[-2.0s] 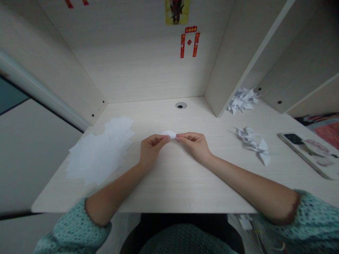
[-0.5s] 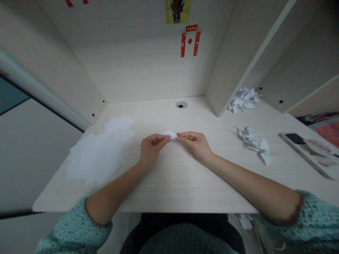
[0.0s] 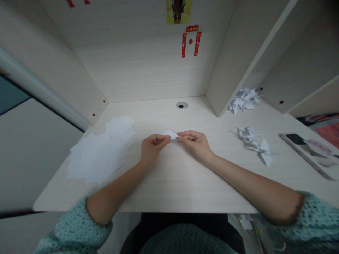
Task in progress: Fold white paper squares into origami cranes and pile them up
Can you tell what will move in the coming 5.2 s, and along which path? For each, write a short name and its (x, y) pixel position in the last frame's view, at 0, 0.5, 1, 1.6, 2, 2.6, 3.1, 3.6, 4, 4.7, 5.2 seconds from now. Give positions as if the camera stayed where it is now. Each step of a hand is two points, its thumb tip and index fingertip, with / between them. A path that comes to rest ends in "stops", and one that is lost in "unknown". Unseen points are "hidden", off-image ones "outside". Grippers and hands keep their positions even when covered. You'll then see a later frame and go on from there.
partly folded white paper crane: (171, 134) (171, 135) (171, 135) (171, 138) (169, 135) (166, 135) (168, 135) (172, 141) (174, 139) stops
left hand: (170, 139)/(169, 139) (171, 140)/(168, 138) (170, 138)/(161, 138) (172, 141)/(161, 137) (169, 137)/(157, 134) (171, 140)/(161, 128) (168, 137)/(161, 129) (170, 141)/(168, 129) (175, 144)/(173, 131) (170, 140)/(171, 137) (171, 140)/(171, 139)

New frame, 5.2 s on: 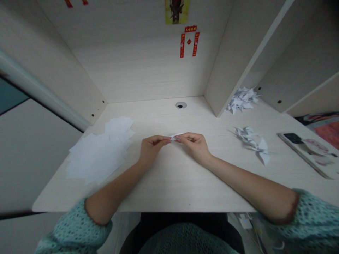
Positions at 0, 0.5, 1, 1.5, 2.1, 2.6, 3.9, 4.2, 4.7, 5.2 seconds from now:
left hand: (170, 140)/(170, 139) (170, 140)/(169, 138) (170, 138)/(169, 132) (170, 139)/(169, 134) (170, 139)/(169, 134) (170, 139)/(169, 135) (170, 139)/(170, 135) (170, 139)/(169, 133) (170, 139)/(171, 134) (173, 142)/(173, 143)
right hand: (177, 138)/(176, 138) (178, 137)/(177, 137) (180, 136)/(179, 136) (177, 139)/(177, 137) (178, 137)/(177, 137) (177, 138)/(176, 137) (178, 139)/(178, 136) (178, 138)/(178, 136) (178, 137)/(184, 138) (177, 139)/(183, 138)

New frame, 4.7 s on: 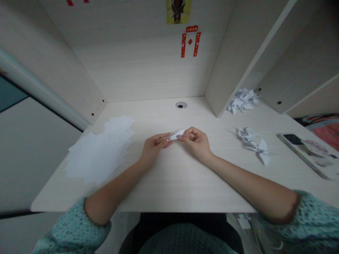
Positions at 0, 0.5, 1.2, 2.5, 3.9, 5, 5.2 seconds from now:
left hand: (171, 139)/(171, 134) (173, 142)/(173, 143) (173, 141)/(174, 144) (174, 142)/(171, 146) (176, 147)/(176, 149) (173, 144)/(174, 139) (174, 145)/(175, 140)
right hand: (179, 137)/(184, 138) (177, 139)/(184, 138) (176, 140)/(177, 144) (177, 137)/(178, 142) (178, 138)/(177, 137) (177, 141)/(175, 139) (177, 141)/(174, 139)

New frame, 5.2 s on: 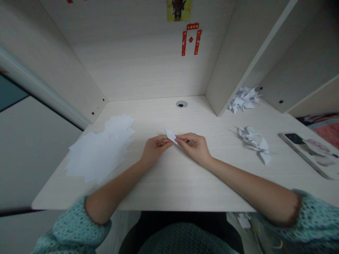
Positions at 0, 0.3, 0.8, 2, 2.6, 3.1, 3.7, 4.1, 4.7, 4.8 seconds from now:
left hand: (174, 144)/(175, 139) (174, 143)/(175, 139) (174, 143)/(175, 140) (173, 142)/(171, 142) (173, 142)/(171, 142) (173, 143)/(169, 143) (172, 143)/(170, 142) (174, 145)/(170, 145) (173, 143)/(170, 142) (173, 143)/(170, 142)

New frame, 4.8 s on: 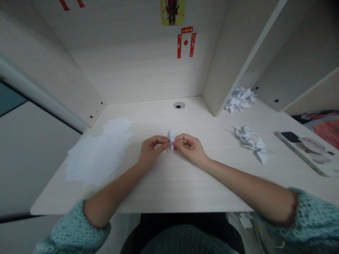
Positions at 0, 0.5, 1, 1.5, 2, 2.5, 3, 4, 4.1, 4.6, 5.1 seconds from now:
left hand: (170, 145)/(168, 143) (171, 144)/(165, 142) (170, 144)/(168, 145) (170, 145)/(169, 144) (171, 145)/(170, 145) (171, 144)/(170, 144) (170, 144)/(169, 144) (170, 146)/(167, 136) (171, 146)/(169, 139) (169, 142)/(170, 145) (170, 142)/(167, 149)

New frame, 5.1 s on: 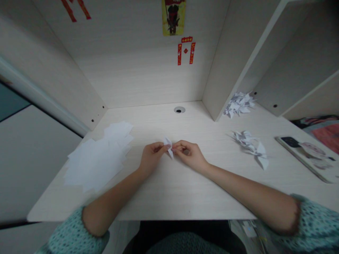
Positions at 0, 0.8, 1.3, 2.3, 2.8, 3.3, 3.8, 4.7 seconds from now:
partly folded white paper crane: (169, 147) (170, 149) (174, 155) (172, 151) (170, 148) (167, 146) (166, 146) (169, 148)
left hand: (171, 147)/(168, 154) (172, 147)/(168, 155) (177, 155)/(171, 162) (174, 150)/(171, 156) (172, 147)/(168, 155) (169, 145)/(167, 153) (165, 141)/(164, 150) (168, 145)/(164, 154)
right hand: (174, 150)/(172, 150) (171, 152)/(174, 156) (174, 148)/(174, 148) (174, 146)/(171, 146) (170, 153)/(172, 158) (169, 157)/(172, 161) (172, 150)/(171, 155) (174, 154)/(172, 146)

